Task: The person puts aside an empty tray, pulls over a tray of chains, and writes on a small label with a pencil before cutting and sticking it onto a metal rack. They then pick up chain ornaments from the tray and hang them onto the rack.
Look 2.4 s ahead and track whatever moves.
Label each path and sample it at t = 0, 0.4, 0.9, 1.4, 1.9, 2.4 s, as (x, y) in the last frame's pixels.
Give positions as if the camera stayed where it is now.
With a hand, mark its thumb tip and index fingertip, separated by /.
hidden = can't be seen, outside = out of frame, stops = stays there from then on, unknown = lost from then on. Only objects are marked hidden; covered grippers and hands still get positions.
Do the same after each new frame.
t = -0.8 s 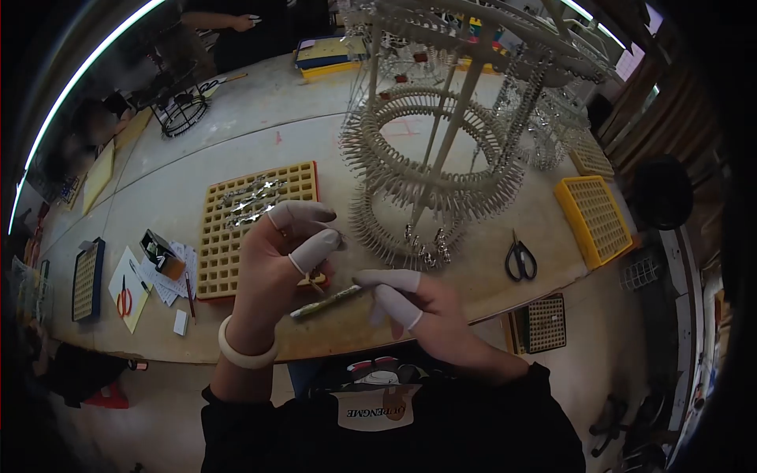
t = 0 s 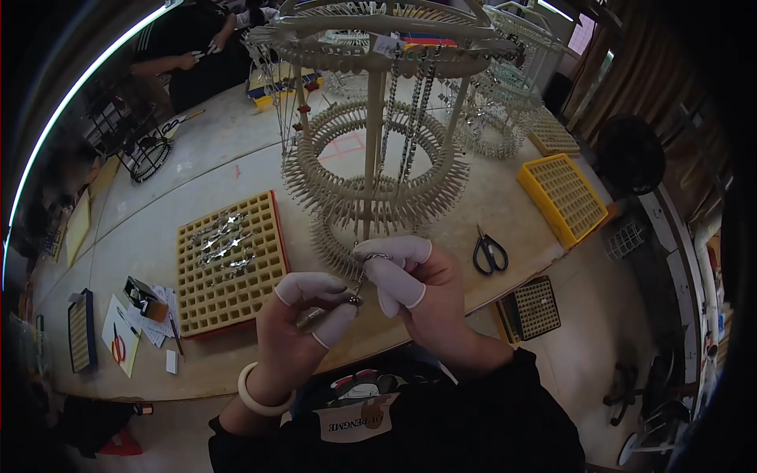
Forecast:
silver chain ornament: (360, 281) (370, 277) (456, 170) (442, 151) (437, 146) hidden
left hand: (348, 312)/(332, 287) (363, 308)/(353, 280) (279, 277)/(277, 252) (223, 258)/(223, 237) (203, 249)/(206, 236) (244, 266)/(238, 258)
right hand: (374, 265)/(361, 249) (385, 263)/(377, 244) (483, 104)/(474, 93) (480, 73)/(480, 88) (492, 68)/(495, 99) (514, 129)/(499, 94)

